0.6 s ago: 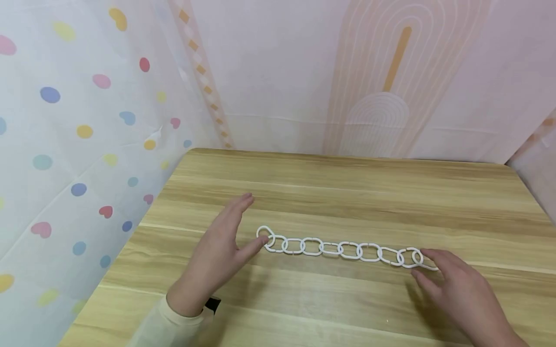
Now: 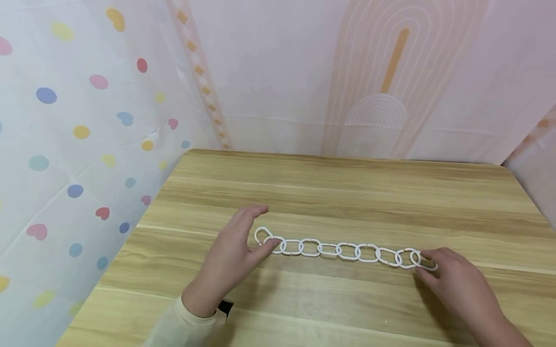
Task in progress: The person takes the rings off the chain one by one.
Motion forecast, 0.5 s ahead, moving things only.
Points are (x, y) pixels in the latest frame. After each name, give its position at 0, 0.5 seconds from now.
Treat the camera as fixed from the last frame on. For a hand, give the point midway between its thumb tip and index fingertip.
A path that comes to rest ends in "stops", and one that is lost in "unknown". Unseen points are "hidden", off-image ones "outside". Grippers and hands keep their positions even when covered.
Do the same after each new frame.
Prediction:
left hand: (261, 225) (273, 228)

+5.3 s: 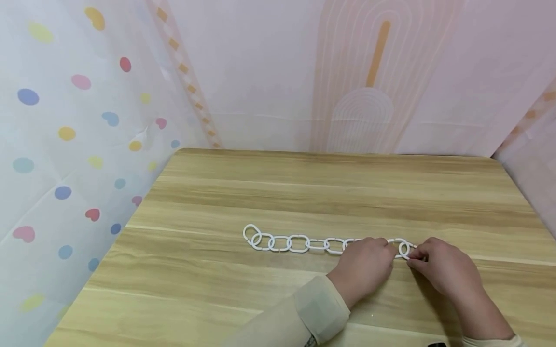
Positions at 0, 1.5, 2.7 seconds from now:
right hand: (393, 261) (391, 249) (390, 243)

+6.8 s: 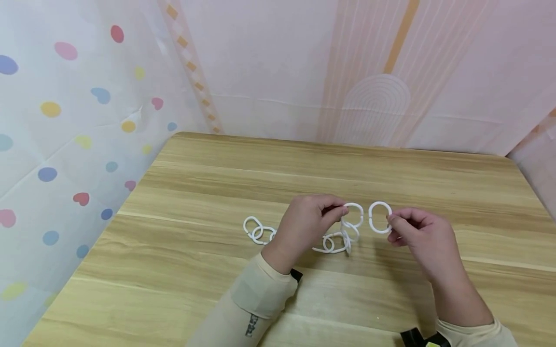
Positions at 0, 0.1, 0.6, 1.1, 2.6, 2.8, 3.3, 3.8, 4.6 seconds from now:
white plastic ring: (381, 217) (380, 217) (388, 214) (392, 214) (402, 213) (405, 212) (409, 211) stops
right hand: (372, 218) (373, 217) (379, 214) (384, 212) (394, 210) (397, 210) (400, 210) (403, 211) (400, 214)

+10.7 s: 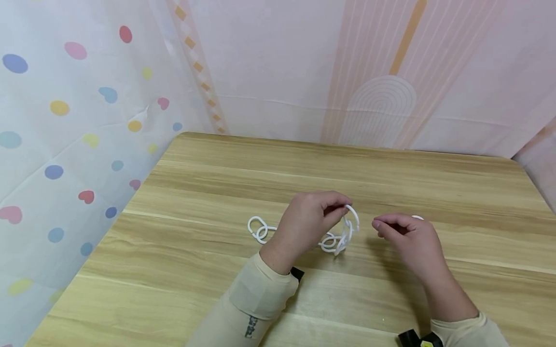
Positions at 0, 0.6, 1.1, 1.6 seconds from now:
white plastic ring: (352, 217) (353, 224) (354, 229) (356, 232)
left hand: (336, 208) (341, 213) (341, 216) (343, 220)
right hand: (359, 221) (352, 224) (347, 226) (345, 229)

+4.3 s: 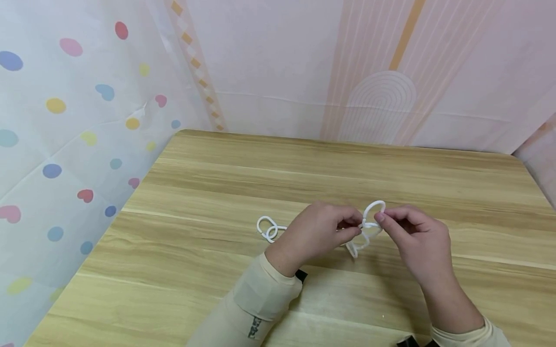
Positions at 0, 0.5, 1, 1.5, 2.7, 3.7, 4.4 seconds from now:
white plastic ring chain: (343, 245) (340, 245) (337, 244) (335, 243) (331, 241) stops
white plastic ring: (374, 214) (375, 214) (381, 209) (381, 209) (381, 210) (381, 212) (385, 209)
left hand: (347, 229) (347, 225) (345, 220) (344, 216) (341, 211) stops

